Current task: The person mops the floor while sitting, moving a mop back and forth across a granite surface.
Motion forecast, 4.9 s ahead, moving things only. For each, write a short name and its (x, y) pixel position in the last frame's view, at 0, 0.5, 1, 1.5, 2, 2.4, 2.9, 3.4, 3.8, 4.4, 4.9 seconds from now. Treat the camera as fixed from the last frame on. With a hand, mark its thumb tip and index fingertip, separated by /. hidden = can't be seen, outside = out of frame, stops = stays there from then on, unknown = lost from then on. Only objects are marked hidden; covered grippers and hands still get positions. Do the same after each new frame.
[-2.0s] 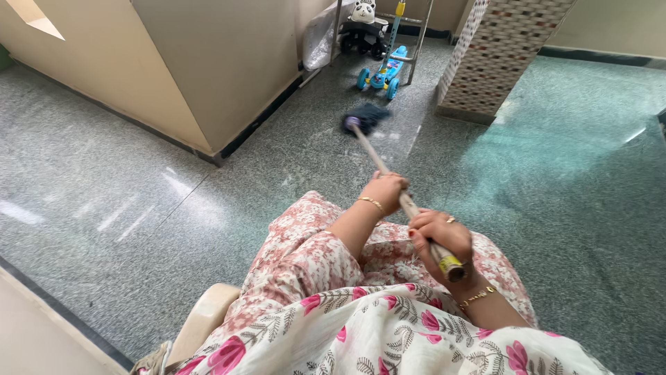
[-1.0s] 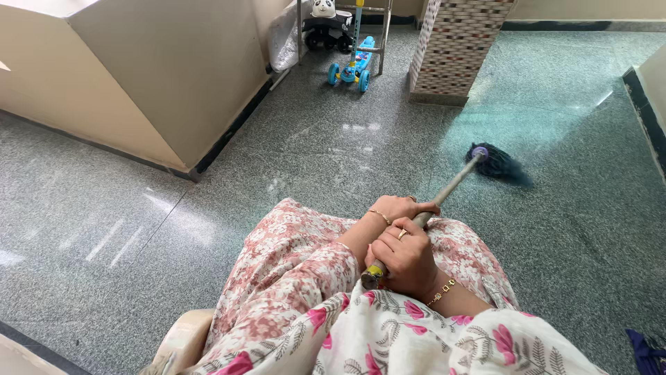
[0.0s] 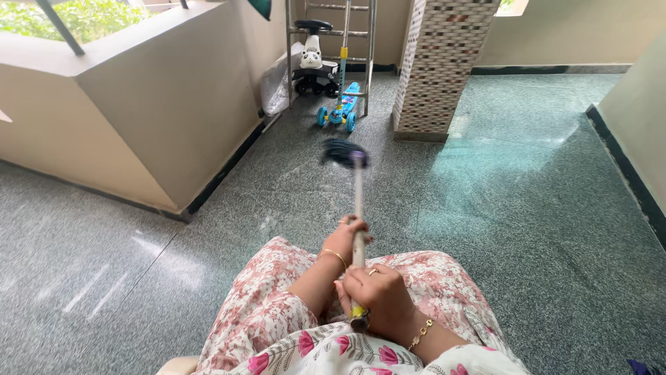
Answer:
string mop with long wooden handle: (359, 206) (408, 225) (308, 207) (344, 210) (418, 226) (360, 214) (327, 205) (404, 219) (378, 210) (309, 205) (410, 221)
left hand: (362, 243)/(367, 232) (397, 258)/(402, 251) (326, 236)/(329, 229) (361, 242)/(356, 231) (399, 258)/(407, 254) (376, 241)/(367, 236) (360, 225)/(341, 227) (396, 263)/(394, 252) (375, 248)/(376, 243) (335, 230)/(330, 229) (403, 265)/(402, 254)
right hand: (340, 285)/(351, 287) (335, 306)/(344, 304) (341, 296)/(347, 281) (355, 295)/(364, 297) (348, 321)/(360, 313) (349, 300)/(362, 302) (354, 291)/(370, 292) (338, 308)/(354, 309) (342, 296)/(359, 301) (344, 289)/(350, 290) (348, 296)/(360, 300)

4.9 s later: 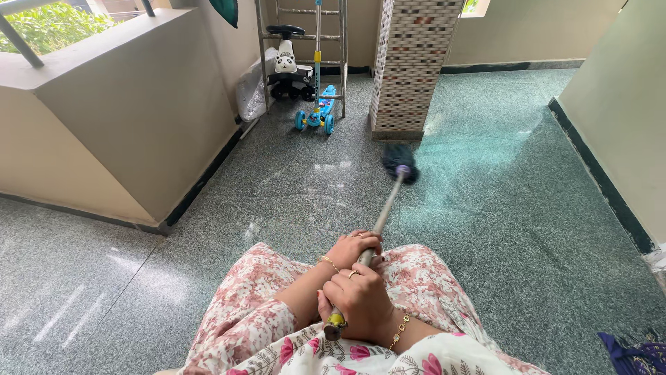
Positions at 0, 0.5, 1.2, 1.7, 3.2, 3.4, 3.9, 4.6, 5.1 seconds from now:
string mop with long wooden handle: (382, 218) (370, 218) (287, 211) (382, 223) (331, 216) (376, 221) (389, 223) (272, 222) (338, 216)
left hand: (380, 262)/(378, 252) (369, 253)/(366, 247) (328, 229)/(316, 230) (376, 263)/(375, 257) (345, 250)/(342, 245) (372, 251)/(377, 249) (381, 263)/(381, 258) (301, 243)/(304, 237) (358, 247)/(353, 245)
right hand: (323, 297)/(335, 299) (318, 297)/(330, 300) (331, 276)/(339, 281) (317, 306)/(330, 305) (318, 300)/(327, 302) (320, 303)/(335, 304) (324, 297)/(337, 300) (328, 280)/(329, 276) (332, 295)/(336, 296)

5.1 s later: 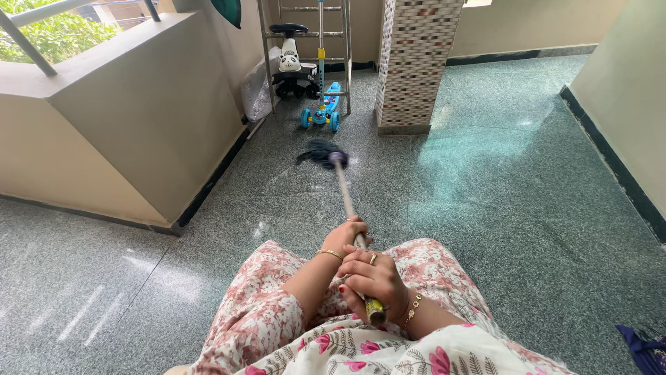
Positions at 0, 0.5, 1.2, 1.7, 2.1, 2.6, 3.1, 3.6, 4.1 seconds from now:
string mop with long wooden handle: (350, 208) (423, 224) (298, 212) (305, 211) (392, 214) (348, 208) (271, 215) (398, 214) (348, 206)
left hand: (370, 240)/(364, 238) (414, 261)/(408, 256) (336, 229)/(330, 228) (331, 227)/(322, 218) (386, 242)/(394, 232) (358, 226)/(359, 221) (311, 230)/(300, 224) (408, 243)/(410, 236) (366, 223)/(364, 220)
right hand: (345, 286)/(349, 287) (330, 291)/(349, 298) (343, 256)/(342, 255) (357, 275)/(362, 282) (329, 308)/(351, 315) (353, 312)/(369, 291) (367, 246)/(359, 252) (367, 277)/(385, 288) (348, 279)/(366, 285)

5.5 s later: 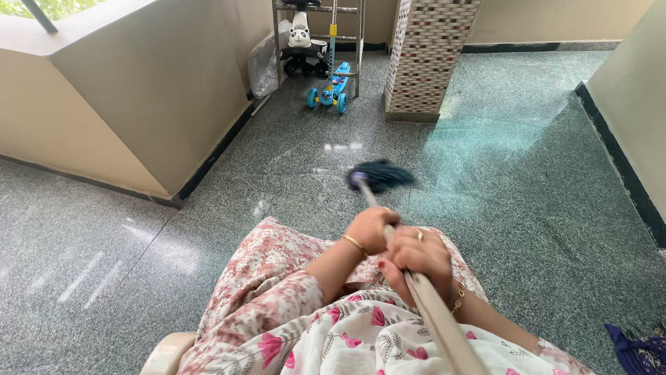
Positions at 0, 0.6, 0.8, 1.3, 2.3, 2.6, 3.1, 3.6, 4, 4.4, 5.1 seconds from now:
string mop with long wooden handle: (373, 203) (216, 231) (154, 278) (70, 274) (25, 321) (102, 256) (36, 301) (67, 273) (89, 249) (20, 330) (85, 262)
left hand: (399, 234)/(399, 225) (274, 237)/(269, 234) (242, 251)/(235, 252) (163, 266)/(152, 271) (113, 302)/(107, 298) (163, 261)/(161, 255) (107, 294)/(106, 288) (141, 267)/(139, 263) (160, 240)/(155, 249) (109, 301)/(107, 310) (169, 241)/(165, 247)
right hand: (383, 260)/(401, 269) (310, 232)/(309, 239) (276, 203)/(272, 214) (130, 363)/(123, 347) (161, 335)/(140, 332) (194, 320)/(183, 314) (169, 326)/(151, 307) (184, 306)/(177, 299) (181, 299)/(173, 284) (165, 336)/(164, 333) (194, 245)/(184, 245)

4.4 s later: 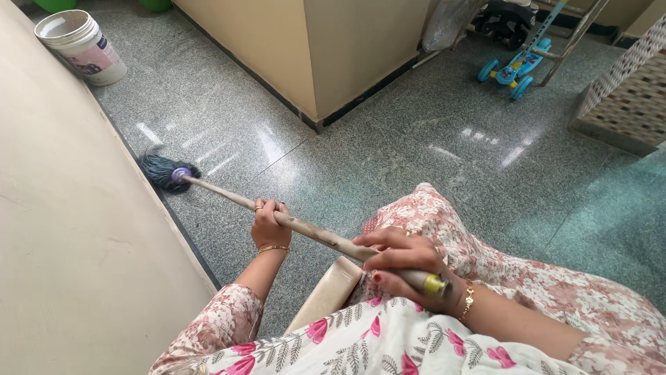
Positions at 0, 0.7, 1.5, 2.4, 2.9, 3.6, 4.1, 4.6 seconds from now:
string mop with long wooden handle: (247, 203) (321, 174) (357, 171) (353, 185) (350, 192) (410, 161) (617, 215) (625, 243)
left hand: (285, 204)/(280, 210) (357, 178)/(349, 181) (395, 180)/(384, 180) (421, 194)/(409, 192) (414, 199)/(403, 196) (467, 169)/(452, 163) (570, 244)/(587, 231) (552, 228)/(549, 224)
right hand: (380, 280)/(373, 274) (516, 229)/(486, 218) (543, 242)/(521, 234) unknown

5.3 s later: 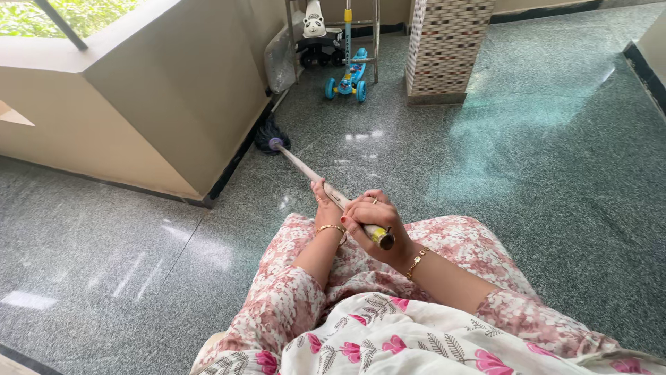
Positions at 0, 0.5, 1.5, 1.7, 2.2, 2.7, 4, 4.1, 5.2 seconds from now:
string mop with long wooden handle: (312, 176) (411, 195) (327, 189) (312, 195) (399, 187) (411, 190) (441, 215) (444, 216) (314, 201)
left hand: (345, 198)/(323, 179) (406, 228)/(405, 217) (359, 211)/(355, 204) (352, 206)/(343, 204) (406, 221)/(408, 218) (415, 221)/(414, 220) (425, 241)/(420, 235) (430, 244)/(425, 238) (355, 197)/(348, 205)
right hand: (347, 222)/(353, 228) (333, 284)/(336, 271) (363, 221)/(365, 216) (363, 224)/(364, 220) (364, 254)/(371, 245) (368, 259)/(374, 256) (360, 279)/(357, 262) (363, 277)/(360, 266) (393, 224)/(390, 225)

